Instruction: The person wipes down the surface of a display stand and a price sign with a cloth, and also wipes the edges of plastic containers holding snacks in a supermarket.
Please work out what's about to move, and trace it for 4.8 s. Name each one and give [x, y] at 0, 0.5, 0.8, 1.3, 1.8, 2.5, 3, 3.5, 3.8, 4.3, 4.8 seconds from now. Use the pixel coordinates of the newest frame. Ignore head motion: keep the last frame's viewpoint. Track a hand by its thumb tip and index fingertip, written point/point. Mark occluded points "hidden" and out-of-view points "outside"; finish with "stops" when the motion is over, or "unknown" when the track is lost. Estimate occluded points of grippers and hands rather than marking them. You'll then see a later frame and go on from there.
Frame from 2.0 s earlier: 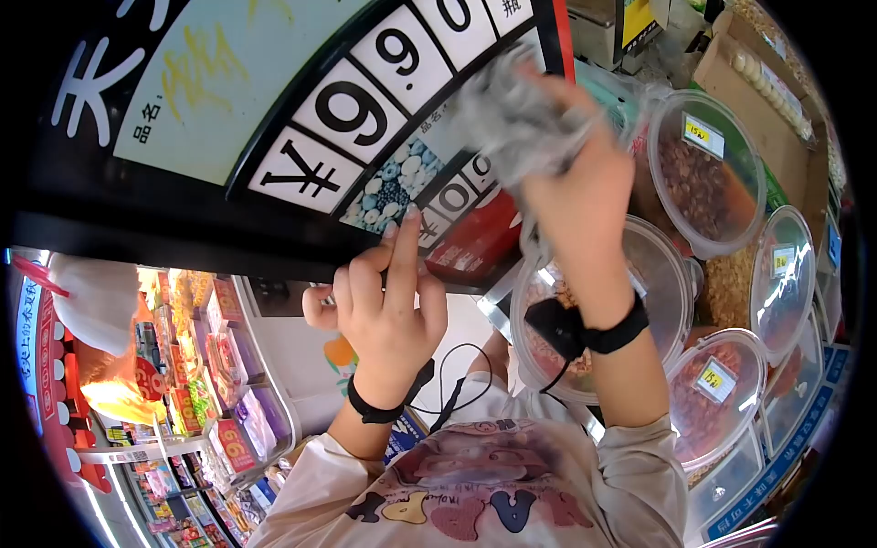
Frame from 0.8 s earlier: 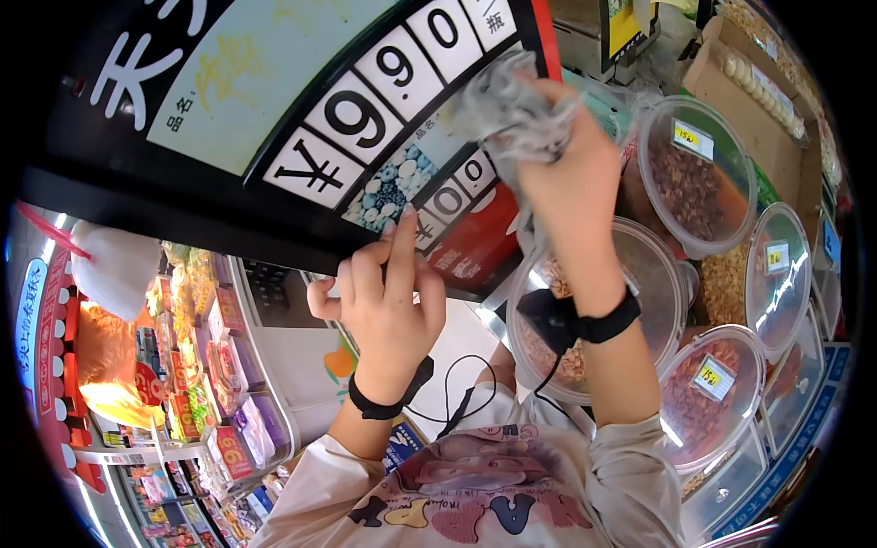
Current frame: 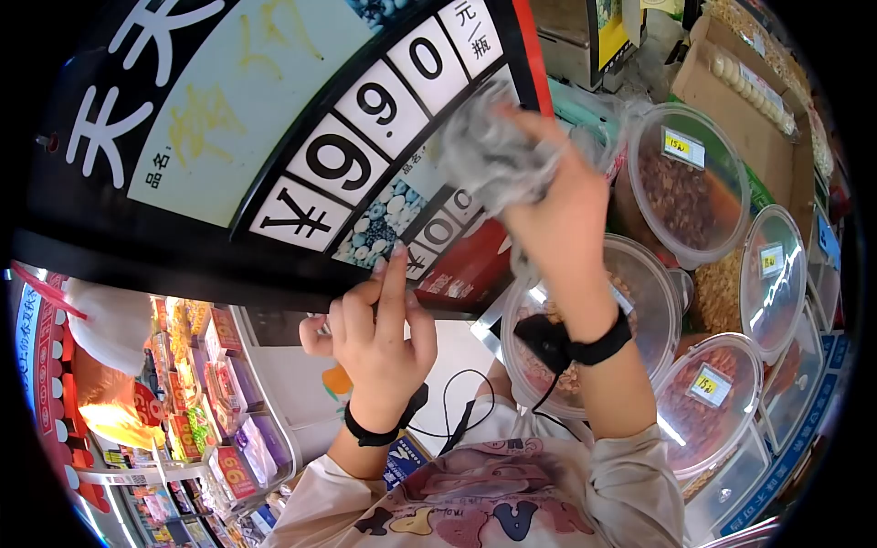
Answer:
gray cleaning cloth: [496, 153] [571, 191] [576, 191] [476, 180] [444, 230] [431, 233] [487, 171] [447, 210] [446, 217] [556, 185] [585, 282]
left hand: [401, 300]/[396, 251] [400, 299]/[396, 250] [397, 300]/[396, 250] [400, 298]/[397, 250] [400, 296]/[398, 256] [398, 297]/[396, 254] [403, 299]/[399, 254] [401, 295]/[400, 253] [396, 298]/[396, 252] [412, 311]/[400, 271] [380, 348]/[373, 338]
right hand: [491, 179]/[501, 117] [592, 193]/[586, 132] [601, 189]/[582, 145] [492, 193]/[476, 141] [467, 226]/[439, 198] [459, 234]/[430, 203] [492, 187]/[485, 135] [479, 200]/[456, 156] [484, 215]/[447, 174] [538, 182]/[546, 119] [587, 286]/[608, 237]

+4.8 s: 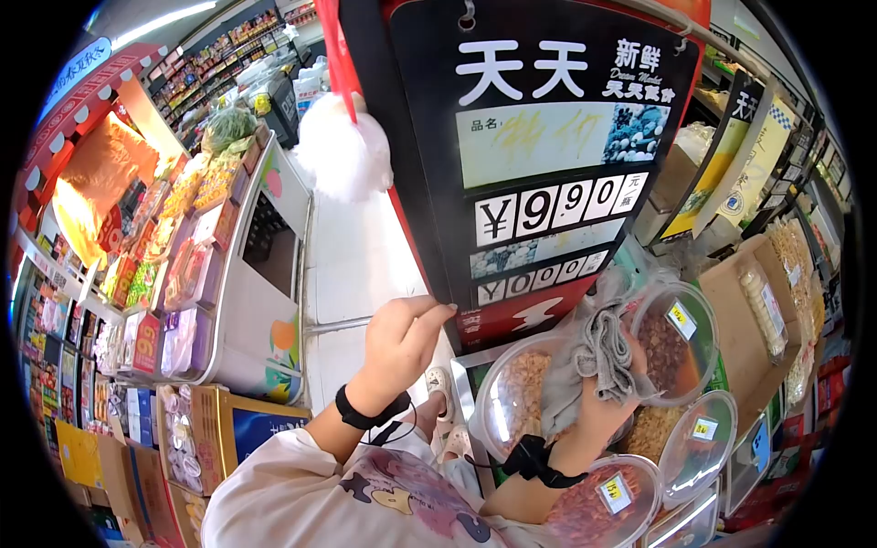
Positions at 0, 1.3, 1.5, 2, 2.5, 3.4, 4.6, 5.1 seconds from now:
gray cleaning cloth: [592, 349] [445, 337] [432, 332] [381, 275] [433, 345] [413, 308] [400, 274] [399, 277]
white plastic bag bundle on red string: [343, 148] [343, 148] [343, 148] [343, 148] [343, 148] [343, 148] [343, 148] [322, 139]
left hand: [438, 320]/[449, 309] [375, 305]/[370, 311] [352, 292]/[346, 304] [331, 255]/[332, 275] [368, 269]/[368, 286] [348, 278]/[350, 294] [302, 269]/[297, 246] [341, 184]/[323, 137]
right hand: [592, 353]/[618, 331] [437, 336]/[455, 311] [424, 334]/[443, 306] [393, 281]/[392, 234] [431, 349]/[441, 331] [408, 315]/[424, 281] [425, 298]/[408, 245] [416, 298]/[411, 250]

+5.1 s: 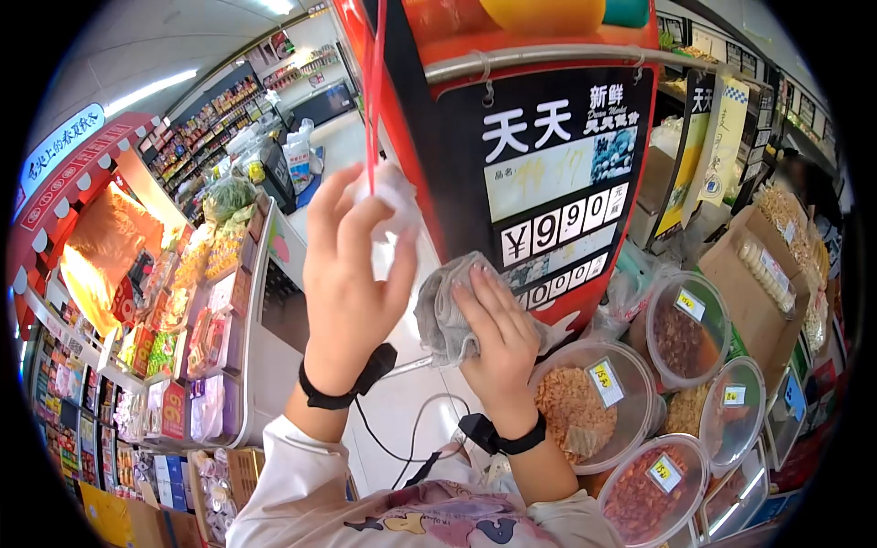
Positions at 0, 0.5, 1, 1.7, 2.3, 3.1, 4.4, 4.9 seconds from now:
gray cleaning cloth: [449, 308] [439, 275] [423, 228] [354, 29] outside outside outside [225, 6]
white plastic bag bundle on red string: [384, 200] [367, 177] [235, 178] [150, 103] [184, 133] [379, 246] [408, 229] [420, 222]
left hand: [401, 236]/[388, 199] [384, 182]/[332, 133] [235, 168]/[229, 146] [99, 75]/[130, 44] [118, 120]/[154, 76] [344, 246]/[325, 179] [389, 228]/[384, 179] [402, 223]/[398, 179]
right hand: [464, 325]/[458, 284] [453, 298]/[443, 249] [452, 261]/[426, 192] [397, 71]/outside [352, 33]/outside outside outside outside

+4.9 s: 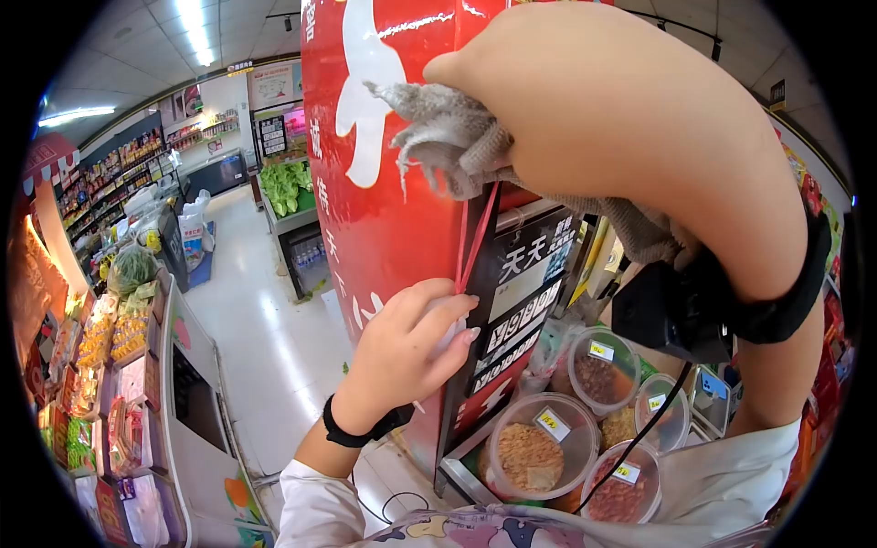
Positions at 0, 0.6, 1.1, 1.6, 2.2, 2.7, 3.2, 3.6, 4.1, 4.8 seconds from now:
gray cleaning cloth: [459, 140] [430, 233] [517, 123] [564, 217] [561, 229] [534, 226] [537, 221] [533, 205] [545, 204] [565, 228]
white plastic bag bundle on red string: [445, 329] [444, 330] [441, 326] [412, 311] [427, 318] [424, 319] [432, 319] stops
left hand: [464, 335]/[469, 303] [461, 332]/[466, 301] [456, 326]/[464, 298] [423, 321]/[437, 289] [427, 322]/[438, 283] [430, 328]/[439, 289] [434, 330]/[442, 292] [436, 327]/[444, 291] [437, 329]/[445, 293] [435, 339]/[444, 297]
right hand: [541, 182]/[506, 112] [480, 190]/[448, 159] [569, 141]/[557, 91] [570, 232]/[558, 185] [585, 221]/[557, 201] [554, 221]/[512, 194] [550, 219]/[529, 195] [547, 222]/[513, 183] [557, 229]/[522, 196] [571, 235]/[541, 202]

